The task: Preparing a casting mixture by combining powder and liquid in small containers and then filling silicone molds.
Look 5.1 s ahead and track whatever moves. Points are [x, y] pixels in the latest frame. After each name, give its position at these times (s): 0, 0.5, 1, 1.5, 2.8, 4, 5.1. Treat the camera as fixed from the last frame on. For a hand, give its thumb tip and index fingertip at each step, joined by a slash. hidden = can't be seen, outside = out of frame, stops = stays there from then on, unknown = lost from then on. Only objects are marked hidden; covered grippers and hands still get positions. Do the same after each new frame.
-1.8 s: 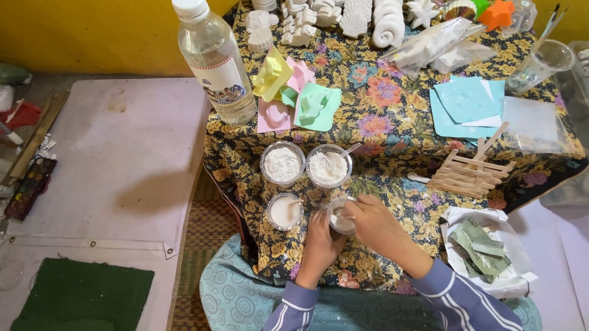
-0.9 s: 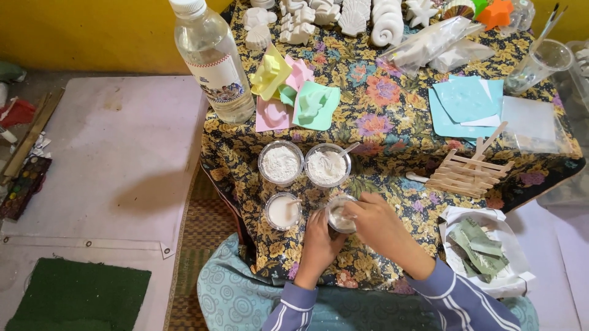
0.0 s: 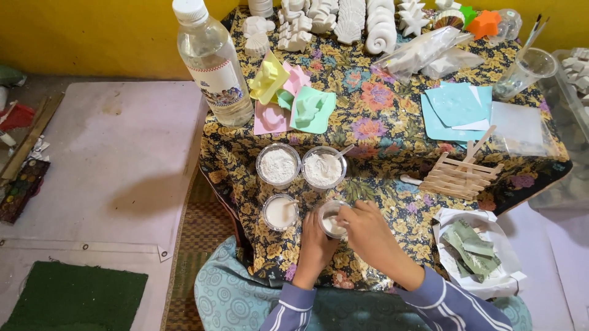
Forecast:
small clear plastic cup: [334, 219] [337, 222] [340, 219] [351, 222] [361, 223] [361, 224] [357, 225]
small stirring stick: [335, 217] [342, 221] [340, 221] [355, 221] [362, 224] [359, 225] [367, 224]
left hand: [342, 235]/[334, 204] [356, 242]/[332, 204] [344, 243]/[338, 206] [350, 239]/[340, 209] [372, 249]/[355, 209] [365, 240]/[359, 217] [361, 241]/[356, 214]
right hand: [348, 226]/[341, 221] [360, 226]/[352, 224] [349, 228]/[341, 222] [362, 221]/[355, 223] [381, 220]/[358, 215] [378, 227]/[357, 220] [380, 225]/[366, 221]

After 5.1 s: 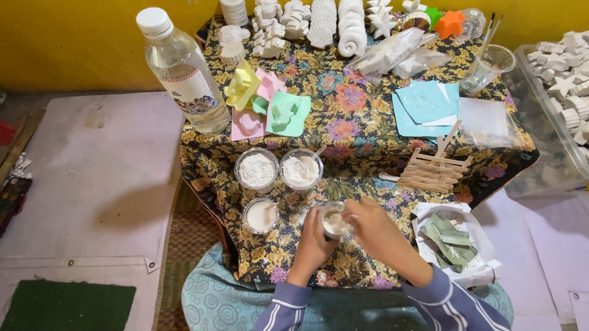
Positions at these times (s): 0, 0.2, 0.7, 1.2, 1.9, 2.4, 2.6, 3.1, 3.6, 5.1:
small stirring stick: [345, 219] [338, 219] [341, 218] [344, 216] [340, 217] [337, 219] [348, 216] [339, 213] [332, 219] [332, 219]
left hand: [340, 235]/[334, 210] [341, 234]/[336, 208] [338, 232]/[334, 208] [339, 238]/[332, 204] [344, 237]/[334, 205] [343, 238]/[333, 205] [339, 236]/[332, 207] [337, 234]/[326, 204] [335, 230]/[321, 200] [334, 231]/[327, 200]
right hand: [356, 219]/[342, 215] [352, 222]/[330, 221] [360, 214]/[342, 215] [349, 214]/[344, 212] [352, 217]/[345, 215] [348, 222]/[340, 218] [356, 216]/[349, 216] [346, 219]/[342, 218] [314, 151]/[311, 151] [326, 159]/[318, 152]

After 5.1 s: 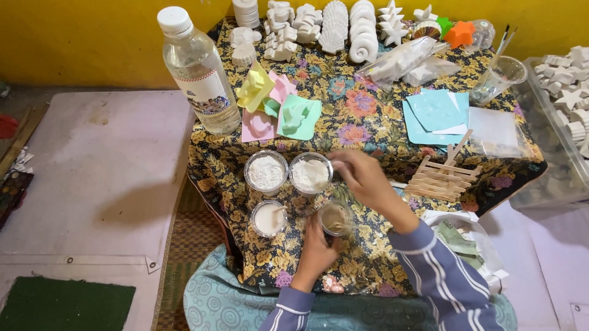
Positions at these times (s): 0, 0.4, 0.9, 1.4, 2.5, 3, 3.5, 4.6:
left hand: [340, 238]/[334, 206] [341, 238]/[326, 206] [338, 237]/[331, 207] [339, 238]/[330, 205] [340, 240]/[331, 207] [338, 243]/[335, 204] [344, 244]/[333, 209] [351, 242]/[335, 210]
right hand: [337, 164]/[329, 157] [365, 229]/[350, 205] [353, 224]/[344, 219] [353, 220]/[345, 216] [356, 223]/[347, 220] [351, 227]/[340, 216] [359, 226]/[352, 223] [363, 234]/[353, 230]

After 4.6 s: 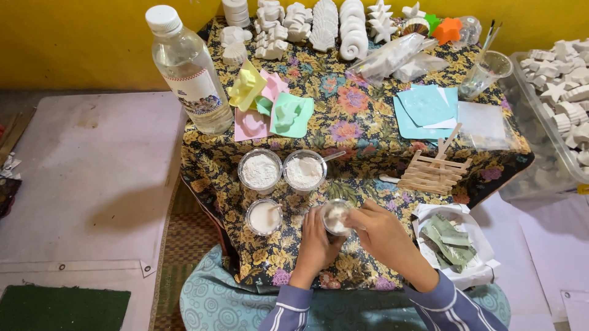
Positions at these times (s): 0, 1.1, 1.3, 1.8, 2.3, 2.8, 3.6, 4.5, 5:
right hand: [358, 227]/[349, 222] [359, 218]/[356, 223] [346, 228]/[341, 231] [352, 222]/[351, 219] [347, 230]/[344, 225] [357, 225]/[351, 224] [354, 227]/[348, 224] [347, 224]/[346, 223] [324, 132]/[328, 106]

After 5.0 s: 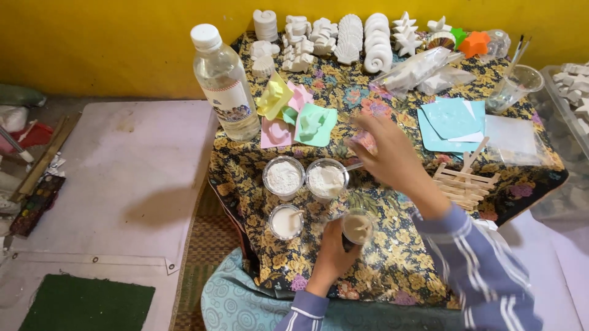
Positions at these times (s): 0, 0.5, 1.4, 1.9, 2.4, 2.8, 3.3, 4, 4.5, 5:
small clear plastic cup: [357, 228] [357, 225] [345, 228] [349, 243] [349, 241] [352, 246] [347, 244] [327, 230] stops
small stirring stick: [363, 229] [363, 229] [363, 229] [366, 241] [359, 243] [372, 248] [359, 245] [340, 230] stops
clear plastic spoon: [352, 167] [352, 167] [352, 167] [352, 167] [352, 167] [352, 167] [352, 167] [341, 172] [364, 169] [345, 222]
yellow silicone mold: [274, 97] [263, 88] [395, 214] [374, 221] stops
left hand: [360, 246]/[356, 217] [358, 242]/[353, 219] [355, 244]/[337, 218] [373, 251]/[351, 226] [363, 253]/[349, 223] [362, 254]/[350, 226] [362, 253]/[344, 225] [345, 238]/[317, 217] [346, 238]/[319, 218] [349, 234]/[323, 216]
right hand: [347, 144]/[351, 119] [273, 77]/[270, 76] [417, 212]/[415, 203] [376, 257]/[368, 239] [367, 251]/[365, 246] [383, 255]/[385, 249] [369, 253]/[365, 247] [339, 166]/[337, 155] [368, 161]/[350, 169] [358, 213]/[344, 221]

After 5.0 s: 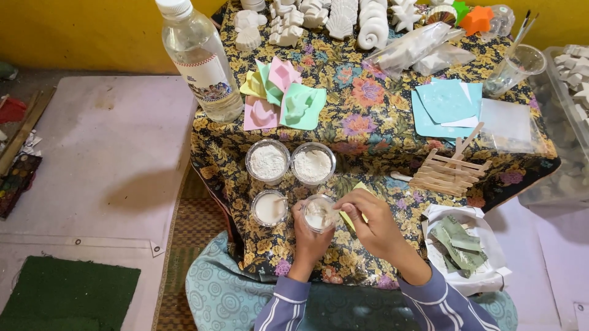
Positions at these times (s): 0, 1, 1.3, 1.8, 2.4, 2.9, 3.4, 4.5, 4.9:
small clear plastic cup: [319, 213] [328, 223] [331, 225] [329, 224] [336, 229] stops
small stirring stick: [329, 215] [334, 223] [338, 230] [330, 231] [340, 231] [334, 231] [340, 232] stops
clear plastic spoon: [333, 209] [346, 148] stops
left hand: [338, 219]/[312, 201] [348, 229]/[331, 205] [348, 233]/[333, 208] [346, 234]/[332, 210] [349, 238]/[334, 212] [351, 242]/[336, 212] [354, 243]/[341, 216] [350, 239]/[339, 214] [349, 240]/[333, 212]
right hand: [347, 201]/[333, 208] [337, 235]/[330, 211] [351, 246]/[345, 235] [350, 244]/[334, 245] [358, 243]/[350, 238] [353, 246]/[340, 240] [360, 238]/[348, 233] [363, 245]/[347, 240] [366, 248]/[350, 241]

